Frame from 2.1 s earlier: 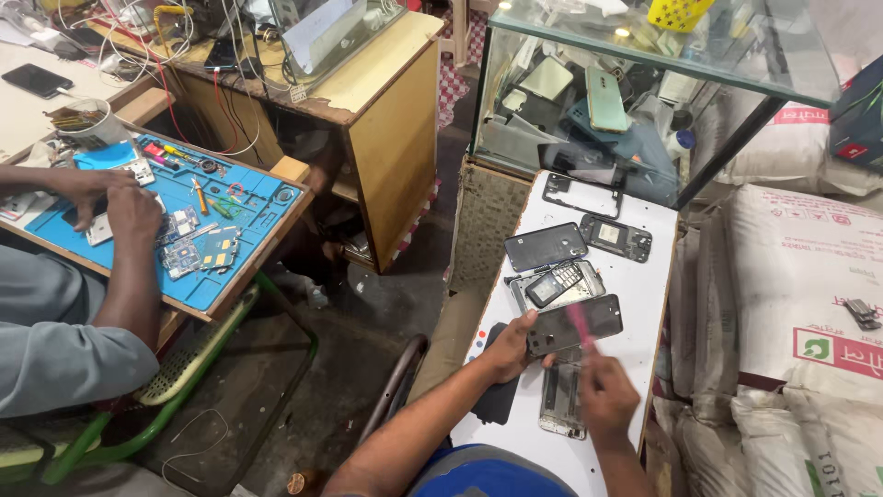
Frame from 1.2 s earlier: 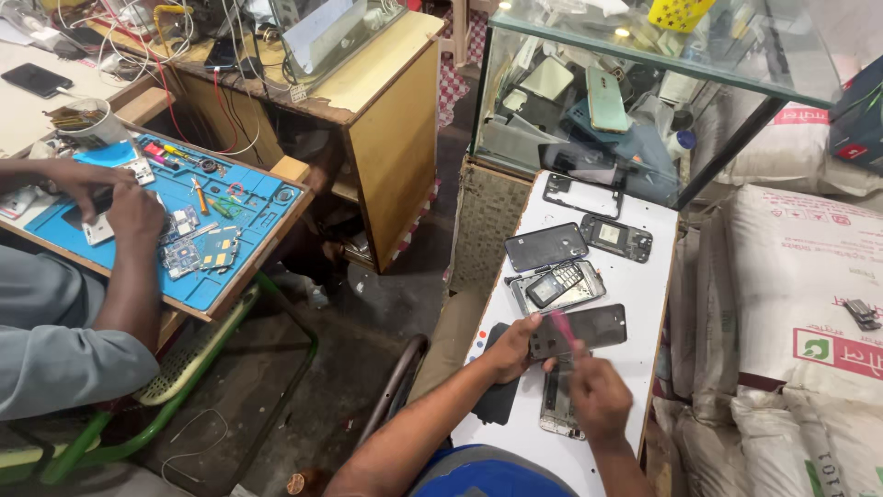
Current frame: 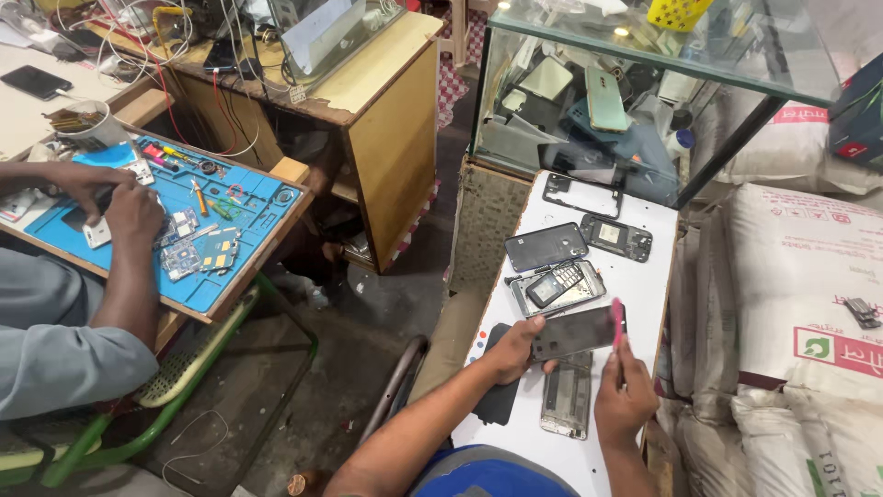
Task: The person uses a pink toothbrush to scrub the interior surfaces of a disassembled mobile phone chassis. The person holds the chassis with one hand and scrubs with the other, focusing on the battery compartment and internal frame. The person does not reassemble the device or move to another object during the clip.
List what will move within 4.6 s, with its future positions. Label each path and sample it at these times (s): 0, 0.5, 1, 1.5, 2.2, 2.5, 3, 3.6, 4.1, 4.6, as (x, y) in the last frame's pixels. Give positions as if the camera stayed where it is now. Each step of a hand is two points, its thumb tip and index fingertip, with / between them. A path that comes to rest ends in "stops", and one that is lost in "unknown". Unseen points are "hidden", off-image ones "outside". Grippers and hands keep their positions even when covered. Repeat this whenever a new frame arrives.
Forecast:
pink toothbrush: (618, 335) (608, 338) (564, 341) (606, 336) (603, 335) (586, 340) (615, 337) (569, 339) (604, 335) (572, 337)
right hand: (605, 356)/(613, 335) (600, 357)/(607, 346) (578, 364)/(578, 342) (598, 355)/(602, 338) (593, 357)/(598, 336) (588, 357)/(589, 350) (602, 356)/(611, 335) (580, 364)/(583, 342) (596, 356)/(597, 341) (581, 361)/(581, 338)

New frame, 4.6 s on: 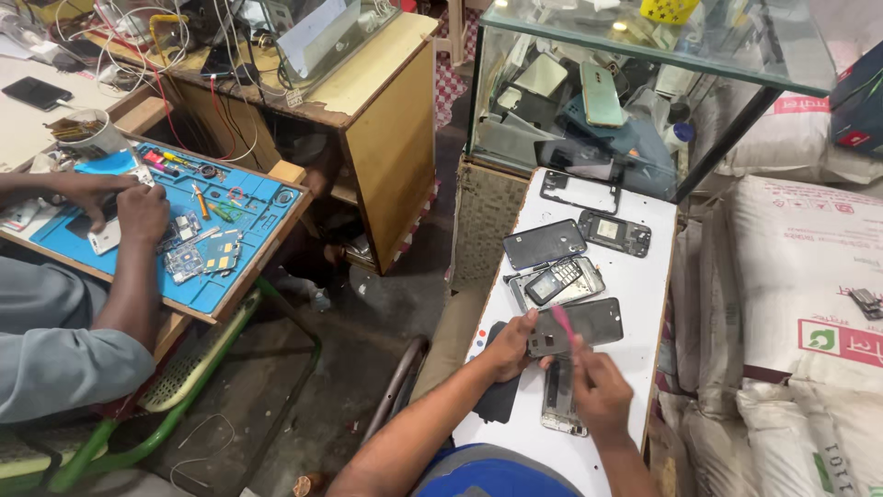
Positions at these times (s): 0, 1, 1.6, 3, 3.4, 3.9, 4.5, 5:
pink toothbrush: (570, 334) (565, 337) (545, 337) (551, 341) (571, 333) (595, 330) (575, 334) (604, 326)
left hand: (529, 308)/(560, 336) (516, 301)/(554, 331) (519, 305)/(558, 318) (511, 293)/(547, 288) (521, 298)/(552, 295) stops
right hand: (579, 358)/(579, 334) (573, 361)/(572, 337) (558, 369)/(553, 341) (562, 366)/(560, 351) (576, 359)/(577, 337) (589, 353)/(594, 336) (578, 357)/(580, 335) (596, 352)/(603, 330)

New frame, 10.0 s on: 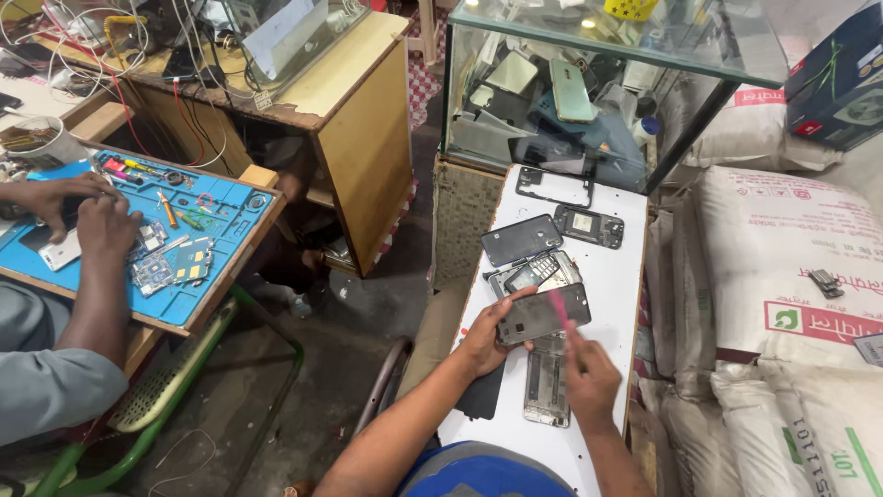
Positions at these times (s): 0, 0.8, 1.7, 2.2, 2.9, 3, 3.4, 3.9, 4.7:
pink toothbrush: (566, 323) (541, 330) (574, 321) (537, 331) (618, 326) (632, 317) (648, 323) (601, 330) (582, 317)
dark gray phone chassis cover: (542, 313) (544, 317) (541, 314) (543, 314) (542, 316) (546, 315) (516, 295) (535, 311) (544, 305)
left hand: (507, 299)/(534, 290) (509, 298)/(536, 290) (507, 298)/(534, 291) (509, 297)/(536, 290) (495, 291)/(535, 292) (493, 289)/(537, 291) (470, 284)/(508, 277) (489, 295)/(523, 294) (497, 295)/(531, 285)
right hand: (565, 345)/(567, 321) (553, 352)/(552, 328) (571, 343)/(574, 321) (549, 355)/(549, 329) (622, 348)/(601, 330) (633, 343)/(618, 325) (643, 349)/(633, 330) (586, 348)/(589, 326) (581, 343)/(586, 318)

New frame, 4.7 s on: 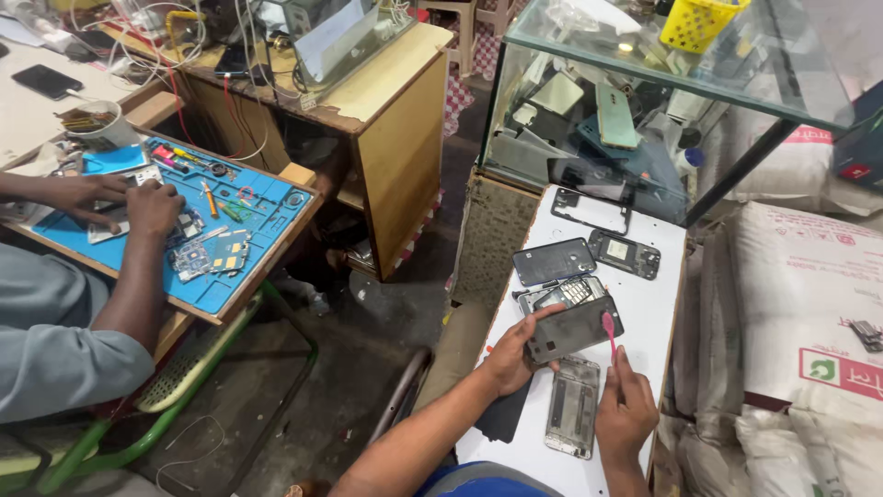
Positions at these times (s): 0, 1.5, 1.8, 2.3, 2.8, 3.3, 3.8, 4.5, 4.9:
pink toothbrush: (613, 345) (584, 350) (581, 351) (608, 346) (592, 348) (602, 349) (610, 348) (593, 352) (588, 351)
left hand: (527, 314)/(562, 307) (542, 322)/(571, 314) (542, 323)/(570, 315) stops
right hand: (609, 372)/(617, 347) (600, 378)/(595, 363) (599, 379)/(594, 366) (609, 375)/(607, 361) (594, 373)/(597, 349) (604, 373)/(611, 349) (604, 372)/(610, 350) (593, 372)/(597, 350) (590, 374)/(593, 351)

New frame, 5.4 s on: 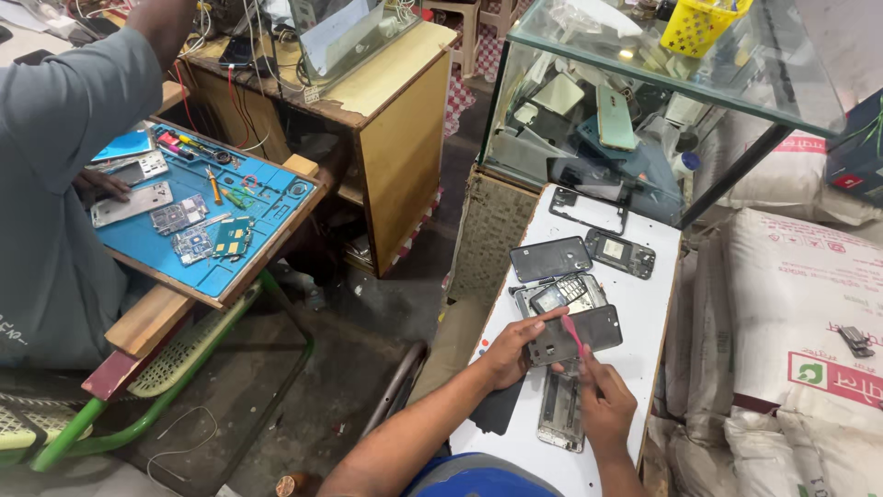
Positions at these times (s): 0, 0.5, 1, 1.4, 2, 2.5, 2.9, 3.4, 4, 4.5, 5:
pink toothbrush: (579, 345) (588, 345) (574, 345) (569, 341) (560, 345) (543, 354) (569, 348) (573, 350) (600, 347) (526, 301) (541, 340)
dark gray phone chassis cover: (574, 334) (575, 334) (574, 334) (572, 338) (574, 335) (569, 335) (568, 334) (569, 335) (569, 336) (544, 285) (567, 322)
left hand: (541, 320)/(566, 310) (542, 320)/(566, 312) (535, 316)/(567, 311) (527, 310)/(567, 312) (524, 311)/(566, 311) (526, 310)/(564, 312) (527, 311)/(563, 310) (527, 311)/(564, 310) (530, 312)/(561, 313) (495, 272)/(532, 266) (512, 293)/(562, 300)
right hand: (583, 369)/(587, 346) (588, 367)/(590, 346) (584, 370)/(580, 363) (582, 368)/(580, 355) (574, 373)/(569, 352) (568, 379)/(557, 355) (578, 373)/(570, 352) (581, 370)/(577, 361) (590, 363)/(587, 365) (555, 324)/(541, 305) (562, 363)/(552, 344)

